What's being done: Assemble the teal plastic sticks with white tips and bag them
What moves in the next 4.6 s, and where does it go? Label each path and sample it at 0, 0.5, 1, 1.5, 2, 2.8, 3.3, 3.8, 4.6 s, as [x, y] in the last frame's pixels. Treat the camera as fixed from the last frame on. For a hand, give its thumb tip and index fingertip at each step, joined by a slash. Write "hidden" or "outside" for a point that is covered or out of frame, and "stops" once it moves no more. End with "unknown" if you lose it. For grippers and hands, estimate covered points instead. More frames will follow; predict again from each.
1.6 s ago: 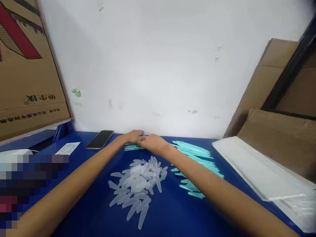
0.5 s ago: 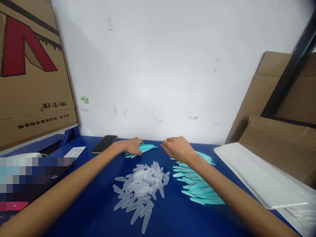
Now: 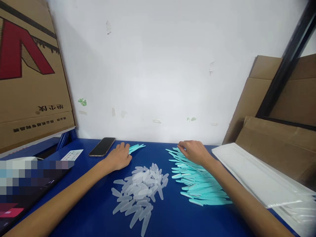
bunch of capped teal sticks: [132, 149] [134, 150] [128, 151] [124, 152] stops
teal plastic stick: hidden hidden hidden hidden hidden [166, 150] [160, 159] [156, 162] [144, 147]
translucent white cap: hidden hidden hidden [143, 171] [144, 156] [146, 155] [150, 159] [148, 163] hidden
left hand: [131, 155]/[130, 149] [135, 155]/[134, 147] [136, 153]/[136, 153] [144, 173]/[144, 173] [146, 158]/[147, 161] [147, 156]/[151, 154] [150, 159]/[154, 157] [151, 163]/[154, 164] [137, 149]/[137, 149]
right hand: [179, 146]/[181, 149] [178, 149]/[178, 152] [178, 162]/[181, 161] [180, 160]/[181, 159] [181, 160]/[184, 159] [173, 153]/[173, 153] [169, 161]/[166, 161] [170, 165]/[164, 167] [179, 146]/[177, 146]

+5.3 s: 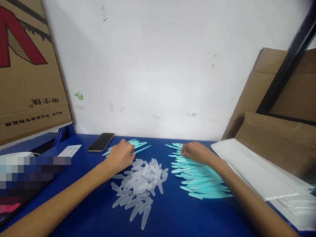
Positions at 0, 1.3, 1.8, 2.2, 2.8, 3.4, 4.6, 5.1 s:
teal plastic stick: hidden [167, 150] [160, 156] [156, 158] [157, 159] [149, 151] [146, 152] [146, 152]
teal plastic stick: hidden hidden hidden hidden hidden hidden [173, 143] [166, 144]
translucent white cap: hidden [150, 151] [152, 156] [151, 157] [153, 160] hidden hidden hidden
left hand: [134, 153]/[132, 156] [146, 151]/[148, 152] [151, 155]/[154, 156] [151, 157]/[155, 157] [152, 158]/[158, 158] [139, 155]/[139, 157] [134, 162]/[132, 165] [141, 149]/[142, 150]
right hand: [183, 154]/[183, 154] [168, 153]/[164, 149] [164, 159]/[158, 154] [164, 161]/[158, 160] [162, 161]/[160, 162] [183, 143]/[183, 144] [178, 144]/[178, 145] [174, 146]/[170, 143]

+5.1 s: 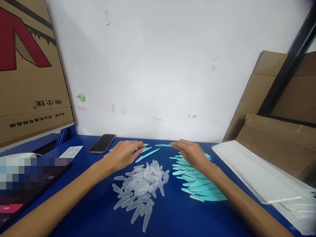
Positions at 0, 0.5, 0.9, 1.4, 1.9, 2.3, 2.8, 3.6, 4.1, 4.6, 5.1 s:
teal plastic stick: [167, 145] [164, 149] [163, 149] [160, 152] [158, 152] [158, 155] [154, 153] [143, 150] hidden hidden hidden
translucent white cap: [144, 149] [147, 149] [149, 150] [150, 152] [151, 152] [151, 157] hidden hidden hidden hidden hidden
translucent white cap: hidden hidden hidden hidden hidden hidden hidden hidden hidden [139, 164] [140, 157]
left hand: [142, 150]/[144, 151] [144, 151]/[146, 149] [145, 152]/[148, 149] [148, 153]/[152, 149] [148, 149]/[154, 152] [150, 155]/[155, 155] [147, 157]/[146, 159] [140, 153]/[140, 154] [144, 165]/[139, 168] [143, 164]/[137, 168] [144, 158]/[139, 162]
right hand: [175, 147]/[171, 145] [173, 151]/[167, 148] [173, 151]/[166, 148] [170, 154]/[164, 150] [169, 153]/[162, 151] [168, 156]/[161, 154] [179, 144]/[172, 142] [179, 147]/[178, 139] [184, 151]/[183, 147] [185, 151]/[185, 150] [187, 152]/[187, 151]

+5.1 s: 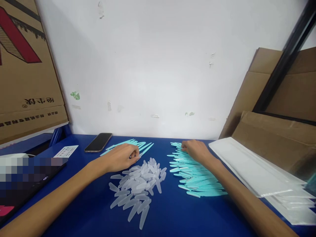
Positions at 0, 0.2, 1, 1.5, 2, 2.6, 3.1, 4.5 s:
teal plastic stick: hidden hidden [166, 152] [162, 156] [159, 157] [156, 157] [156, 159] [147, 153]
translucent white cap: [137, 155] [139, 153] [147, 152] [150, 153] [152, 157] [152, 158] hidden [142, 161]
left hand: [141, 157]/[136, 160] [141, 155]/[138, 158] [145, 153]/[146, 154] [149, 155]/[150, 155] [151, 158]/[154, 157] [151, 159]/[153, 161] [152, 159]/[154, 163] [137, 148]/[125, 157]
right hand: [184, 149]/[184, 149] [184, 148]/[184, 150] [167, 151]/[163, 150] [163, 157]/[159, 154] [161, 159]/[156, 151] [160, 161]/[152, 153] [159, 163]/[152, 156] [180, 149]/[180, 148]

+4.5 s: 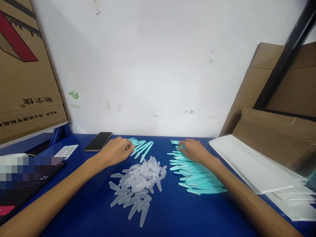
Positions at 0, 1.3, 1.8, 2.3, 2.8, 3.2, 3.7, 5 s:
teal plastic stick: hidden [180, 135] [162, 150] [157, 153] [156, 158] [155, 156] [149, 143] hidden
translucent white cap: hidden [138, 164] [146, 152] [150, 153] [151, 157] hidden hidden hidden
left hand: [136, 147]/[125, 156] [142, 164]/[136, 167] [144, 152]/[143, 155] [147, 153]/[147, 155] [149, 155]/[154, 158] [150, 153]/[155, 156] [140, 147]/[140, 148] [147, 164]/[143, 166]
right hand: [180, 147]/[179, 146] [180, 137]/[179, 135] [165, 153]/[157, 147] [161, 156]/[157, 153] [163, 162]/[150, 147] [160, 159]/[151, 147] [174, 141]/[172, 137] [185, 147]/[184, 146]

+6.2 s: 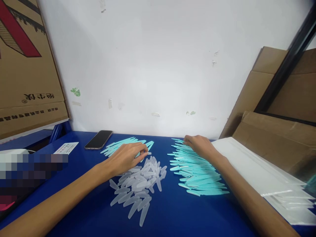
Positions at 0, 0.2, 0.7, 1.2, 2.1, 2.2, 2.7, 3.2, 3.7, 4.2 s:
teal plastic stick: [180, 140] [170, 144] [162, 149] [158, 151] [156, 152] [156, 152] [155, 153] [140, 147] hidden hidden
left hand: [148, 153]/[148, 154] [147, 151]/[148, 151] [146, 150]/[147, 149] [148, 151]/[150, 150] [149, 151]/[153, 151] [149, 149]/[153, 151] [149, 152]/[153, 151] [136, 150]/[134, 155] [140, 153]/[138, 157] [140, 165]/[136, 167]
right hand: [185, 143]/[185, 144] [175, 145]/[174, 145] [169, 151]/[167, 150] [165, 153]/[162, 152] [165, 154]/[161, 151] [164, 154]/[159, 151] [164, 154]/[158, 150] [180, 139]/[178, 136] [186, 147]/[185, 147] [185, 144]/[186, 145]

